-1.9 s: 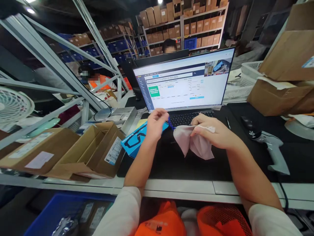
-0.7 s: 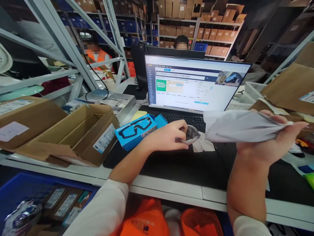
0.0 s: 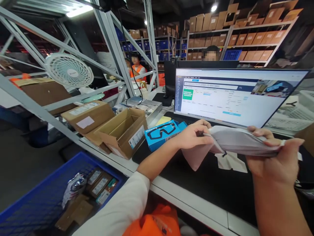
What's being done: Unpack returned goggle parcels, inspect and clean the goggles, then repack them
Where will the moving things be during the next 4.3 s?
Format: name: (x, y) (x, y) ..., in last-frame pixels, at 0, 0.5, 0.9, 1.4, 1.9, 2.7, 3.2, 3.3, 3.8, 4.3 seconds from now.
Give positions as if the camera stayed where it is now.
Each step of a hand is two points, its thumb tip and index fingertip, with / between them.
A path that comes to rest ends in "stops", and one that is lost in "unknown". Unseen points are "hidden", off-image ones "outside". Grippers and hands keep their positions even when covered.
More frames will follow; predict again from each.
grey drawstring pouch: (228, 142) (217, 135) (215, 134) (219, 143) (206, 135) (211, 140) (209, 139) (208, 138) (216, 134) (215, 145)
left hand: (216, 142)/(207, 140) (209, 127)/(201, 130) (201, 119)/(205, 117) (215, 137)/(210, 142) (217, 145)/(212, 150) (223, 147)/(215, 138) (207, 132)/(201, 128) (205, 130)/(199, 126) (207, 128)/(201, 126) (198, 118)/(187, 127)
right hand: (294, 140)/(266, 147) (233, 129)/(216, 127) (228, 135)/(216, 134) (223, 138)/(217, 142) (218, 139)/(218, 149) (210, 146)/(216, 145) (218, 148)/(220, 143) (217, 148)/(219, 145) (245, 131)/(245, 136) (290, 128)/(295, 150)

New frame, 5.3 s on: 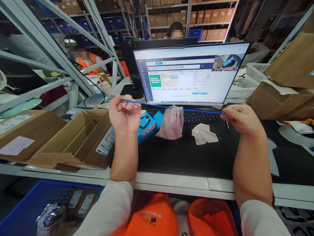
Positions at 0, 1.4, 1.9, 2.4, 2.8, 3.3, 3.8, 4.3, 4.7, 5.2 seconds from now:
grey drawstring pouch: (172, 123) (212, 123) (193, 145) (185, 144) (182, 143) (181, 144) (182, 145) (183, 147) (186, 147) (188, 146)
black zippered goggle case: hidden (181, 137) (183, 137) (184, 151) (182, 140) (181, 146) (183, 147) (185, 145) (187, 149) (188, 150)
left hand: (122, 89)/(120, 111) (172, 141)/(173, 131) (179, 156)/(178, 135) (180, 148)/(177, 136) (172, 141)/(176, 137) (175, 151)/(168, 152) (180, 156)/(182, 135) (180, 147)/(183, 146) (181, 148)/(185, 140) (181, 151)/(187, 151)

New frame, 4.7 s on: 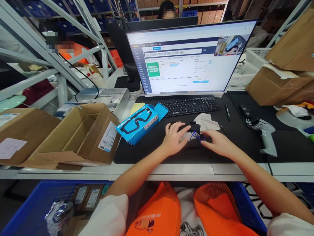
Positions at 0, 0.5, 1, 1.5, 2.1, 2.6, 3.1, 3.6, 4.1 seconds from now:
grey drawstring pouch: (190, 136) (192, 135) (190, 134) (190, 133) (186, 133) (188, 135) (189, 137) (184, 133) (181, 129)
black zippered goggle case: (191, 138) (192, 139) (190, 137) (190, 138) (186, 138) (188, 139) (188, 139) (185, 137) (182, 132)
left hand: (186, 138)/(189, 130) (186, 141)/(191, 140) (186, 138)/(180, 142) (181, 135)/(182, 136) (182, 136)/(183, 136) (182, 141)/(185, 138) (183, 135)/(182, 139) (177, 138)/(179, 139) (175, 144)/(170, 134)
right hand: (202, 140)/(201, 131) (204, 136)/(205, 140) (208, 124)/(215, 126) (218, 124)/(222, 130) (197, 132)/(191, 133) (198, 134)/(197, 137) (197, 145)/(197, 144) (191, 146)/(188, 124) (191, 141)/(190, 120)

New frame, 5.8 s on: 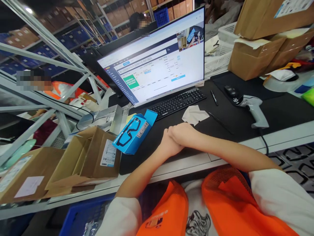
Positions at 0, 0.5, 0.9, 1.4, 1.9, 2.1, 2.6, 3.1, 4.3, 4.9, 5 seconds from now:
black zippered goggle case: (189, 142) (187, 136) (176, 122) (183, 128) (176, 124) (182, 128) (192, 112) (203, 100) (215, 107) (198, 114) (187, 93)
blue goggle box: (132, 134) (132, 134) (132, 134) (132, 134) (132, 134) (132, 134) (136, 134) hidden (159, 138) (162, 134) (177, 134)
left hand: (187, 141)/(183, 134) (178, 129)/(180, 131) (154, 120)/(161, 120) (169, 126)/(164, 114) (156, 126)/(160, 124) (162, 128)/(163, 122) (148, 125)/(136, 112) unknown
right hand: (174, 133)/(176, 136) (187, 133)/(186, 131) (191, 122)/(192, 125) (196, 117)/(197, 119) (186, 132)/(189, 119) (190, 123)/(192, 108) (203, 106)/(202, 106) (221, 98)/(217, 96) (240, 109)/(231, 99) (234, 118)/(207, 108) (226, 107)/(195, 96)

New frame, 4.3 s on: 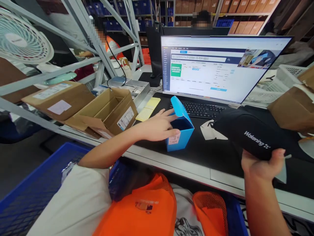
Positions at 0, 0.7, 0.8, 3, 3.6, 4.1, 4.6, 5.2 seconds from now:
black zippered goggle case: (250, 134) (244, 130) (253, 106) (257, 114) (242, 123) (212, 121) (190, 119) hidden
blue goggle box: (180, 130) (187, 129) (201, 137) (201, 134) (179, 140) (207, 138) (190, 124) (178, 126)
left hand: (180, 133)/(177, 134) (195, 135)/(193, 132) (201, 139)/(196, 139) (205, 135)/(204, 107) (223, 146)/(223, 112) (209, 156)/(208, 124) (191, 144)/(174, 116) (191, 141)/(177, 115)
right hand: (280, 148)/(273, 134) (288, 152)/(259, 129) (293, 138)/(261, 112) (286, 110)/(302, 83) (254, 108)/(261, 102) (221, 126)/(217, 131) (198, 136)/(199, 123) (190, 123)/(182, 115)

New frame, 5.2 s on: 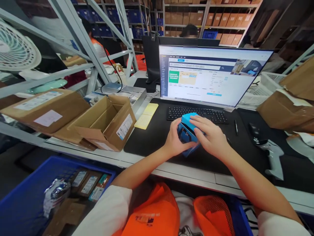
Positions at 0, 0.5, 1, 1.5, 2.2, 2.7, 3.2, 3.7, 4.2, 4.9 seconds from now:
blue goggle box: (189, 133) (183, 128) (184, 132) (193, 138) (196, 147) stops
yellow sticker sheet: (147, 115) (147, 115) (147, 115) (147, 115) (149, 115) (180, 126) (179, 126) (179, 126) (154, 112) (148, 118)
left hand: (197, 145)/(182, 120) (199, 148)/(182, 119) (184, 128)/(173, 113) (162, 112)/(165, 114) (152, 115)/(147, 111) (178, 137)/(178, 122) (180, 135)/(182, 123) (181, 134)/(181, 122) (157, 115)/(155, 109) (148, 116)/(140, 107)
right hand: (196, 128)/(188, 121) (195, 134)/(185, 126) (210, 132)/(206, 119) (202, 137)/(198, 133) (203, 139)/(200, 132) (188, 127)/(191, 129) (187, 128)/(190, 133) (186, 126)/(189, 131) (192, 125)/(193, 129) (263, 141)/(268, 141)

